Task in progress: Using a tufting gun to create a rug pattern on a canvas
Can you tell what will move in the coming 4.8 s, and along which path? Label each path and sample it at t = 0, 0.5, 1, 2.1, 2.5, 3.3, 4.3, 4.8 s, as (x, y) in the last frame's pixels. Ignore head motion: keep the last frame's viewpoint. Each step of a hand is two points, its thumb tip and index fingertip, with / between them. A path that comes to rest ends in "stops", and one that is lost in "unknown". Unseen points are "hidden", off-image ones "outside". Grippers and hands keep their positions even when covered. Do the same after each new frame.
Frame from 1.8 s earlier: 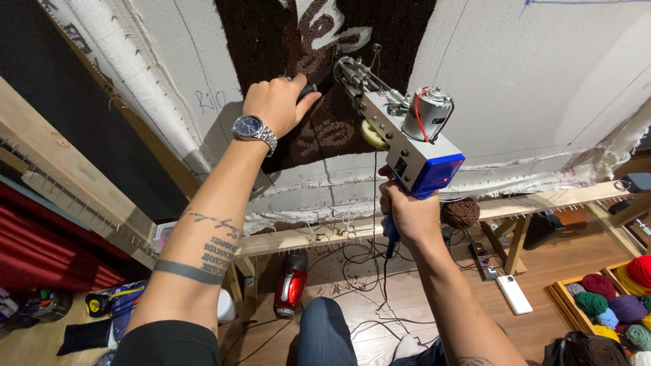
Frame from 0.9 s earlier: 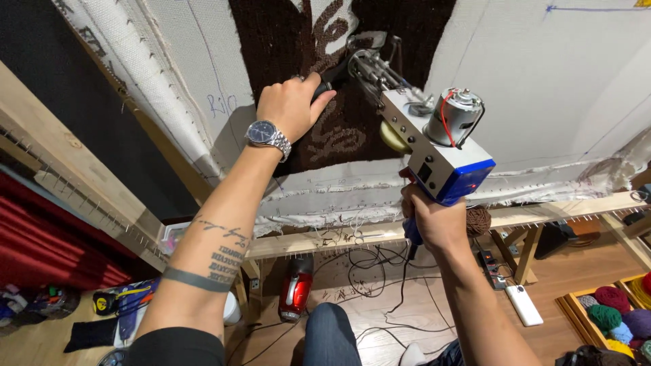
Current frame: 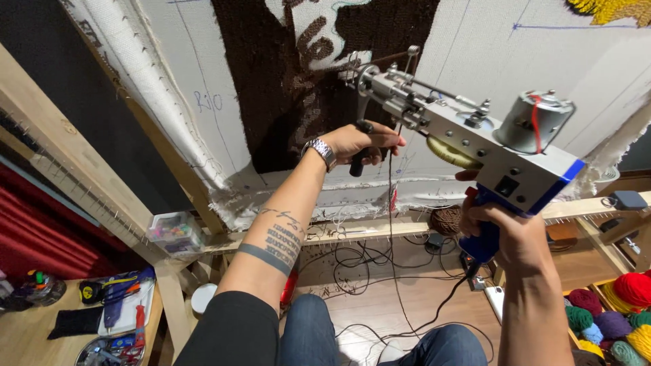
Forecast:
silver and blue tufting gun: (492, 158) (490, 151) (463, 145) (410, 134) (394, 140) (404, 128) (480, 144) (494, 148)
brown yarn strand: (391, 198) (385, 201) (376, 196) (367, 183) (354, 185) (354, 185) (404, 192) (431, 191)
left hand: (399, 141)/(403, 145) (394, 146)/(395, 150) (386, 144)/(390, 146) (363, 121)/(360, 118) (335, 110)/(323, 114) (342, 101)/(332, 110) (399, 141)/(412, 136) (404, 149)/(407, 131)
right hand: (469, 215)/(460, 177) (474, 207)/(477, 204) (443, 199)/(435, 171) (398, 185)/(411, 162) (367, 193)/(362, 180) (376, 175)/(373, 162) (458, 206)/(450, 171) (476, 218)/(466, 184)

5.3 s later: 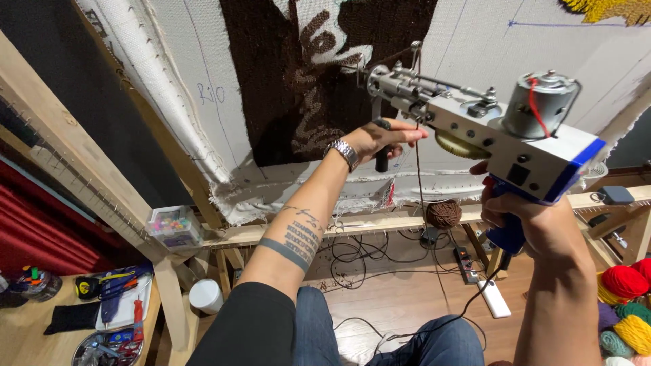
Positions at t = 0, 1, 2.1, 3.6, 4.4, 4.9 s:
silver and blue tufting gun: (505, 143) (517, 160) (514, 171) (505, 184) (384, 156) (363, 176)
brown yarn strand: (420, 188) (441, 190) (441, 190) (427, 243) (385, 194) (438, 183)
left hand: (418, 137)/(427, 136) (337, 77)/(336, 78) (331, 88)/(333, 88) (413, 180)/(418, 188) (346, 163)/(341, 172) (340, 180)/(336, 184)
right hand: (487, 206)/(478, 172) (505, 221)/(490, 189) (501, 227)/(489, 199) (566, 246)/(508, 222) outside unknown

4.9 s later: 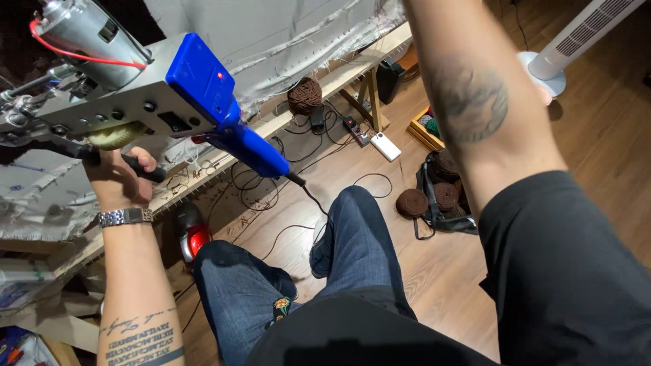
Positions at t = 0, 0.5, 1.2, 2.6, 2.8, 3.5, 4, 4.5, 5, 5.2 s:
silver and blue tufting gun: (142, 107) (146, 108) (192, 53) (256, 36) (258, 33) (261, 29) (263, 29) (251, 25) outside outside
brown yarn strand: (219, 75) (274, 19) (107, 234) (124, 230) (117, 226) (102, 216) (101, 228) (89, 213) (8, 175) outside
left hand: (101, 131)/(117, 134) (81, 146)/(86, 155) (98, 128)/(118, 127) (164, 131)/(157, 154) (163, 128)/(157, 146) (147, 119)/(161, 131) (157, 132)/(169, 146) (148, 113)/(157, 122) (49, 15)/(67, 12) outside

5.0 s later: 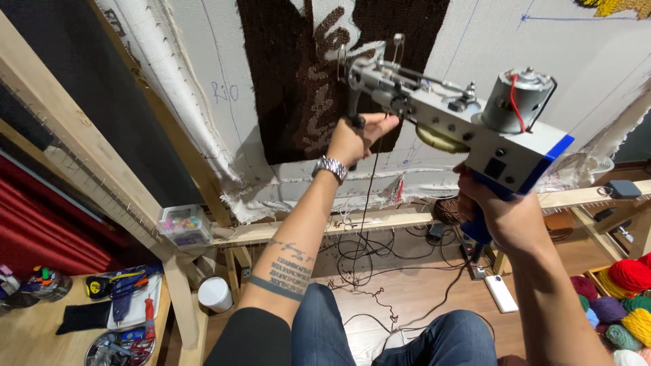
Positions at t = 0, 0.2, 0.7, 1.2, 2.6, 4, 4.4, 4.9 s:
silver and blue tufting gun: (485, 139) (472, 121) (462, 110) (457, 109) (407, 96) (484, 110) (517, 112) (484, 104)
brown yarn strand: (369, 193) (362, 182) (367, 173) (363, 169) (351, 161) (360, 176) (374, 183) (357, 179)
left hand: (395, 122)/(392, 120) (388, 106)/(383, 104) (385, 103)/(381, 102) (383, 100)/(378, 99) (367, 83)/(357, 79) (383, 98)/(394, 103) (400, 116)/(398, 118) (385, 128)/(383, 127)
right hand: (461, 176)/(461, 175) (449, 164)/(448, 160) (440, 157)/(439, 150) (433, 154)/(434, 147) (383, 133)/(380, 133) (457, 167)/(444, 149) (481, 173)/(466, 155) (458, 164)/(445, 149)

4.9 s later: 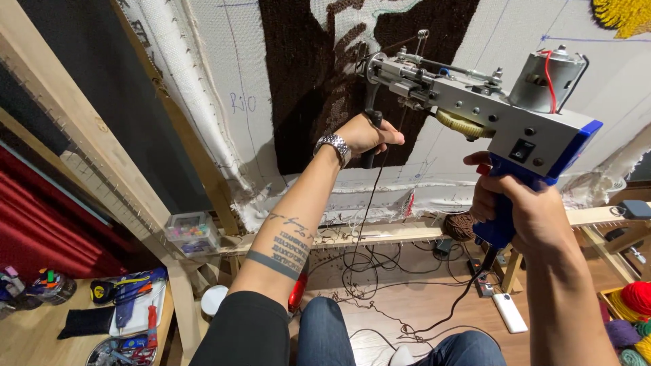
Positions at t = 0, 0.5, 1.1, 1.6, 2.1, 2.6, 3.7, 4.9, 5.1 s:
silver and blue tufting gun: (508, 121) (500, 114) (491, 105) (442, 94) (499, 127) (496, 119) (406, 117) (443, 100) (465, 102)
brown yarn strand: (373, 191) (375, 186) (376, 184) (369, 175) (380, 182) (383, 180) (355, 172) (376, 173) (379, 169)
left hand: (403, 141)/(401, 141) (397, 139)/(394, 139) (406, 127)/(394, 130) (393, 103)/(392, 103) (412, 119)/(409, 110) (412, 117)/(409, 108) (370, 100)/(361, 97) (378, 88)/(369, 89) (388, 93)/(386, 91)
right hand: (482, 181)/(468, 165) (478, 173)/(464, 159) (469, 156)/(458, 149) (448, 158)/(442, 142) (476, 183)/(465, 162) (476, 178)/(465, 157) (414, 167)/(419, 163) (411, 145)/(415, 150) (435, 156)/(434, 146)

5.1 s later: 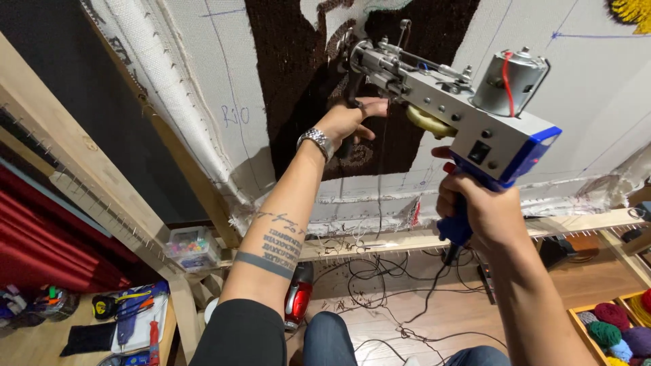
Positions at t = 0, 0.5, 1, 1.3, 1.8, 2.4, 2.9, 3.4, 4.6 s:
silver and blue tufting gun: (471, 119) (547, 143) (579, 145) (584, 144) (554, 143) (525, 127) (508, 119) (466, 112) (448, 116)
brown yarn strand: (379, 188) (404, 218) (409, 218) (406, 220) (393, 219) (393, 212) (391, 206) (380, 196) (373, 196)
left hand: (386, 109)/(384, 104) (417, 131)/(426, 132) (432, 137)/(431, 138) (429, 137)/(431, 140) (410, 152)/(410, 160) (409, 150)/(407, 151) (409, 141)/(404, 142) (399, 116)/(394, 118) (373, 111)/(345, 121)
right hand: (440, 182)/(438, 171) (520, 219)/(496, 184) (547, 225)/(518, 179) (553, 226)/(521, 180) (529, 217)/(500, 184) (506, 201)/(481, 172) (490, 192)/(471, 166) (466, 187)/(448, 160) (410, 181)/(407, 175)

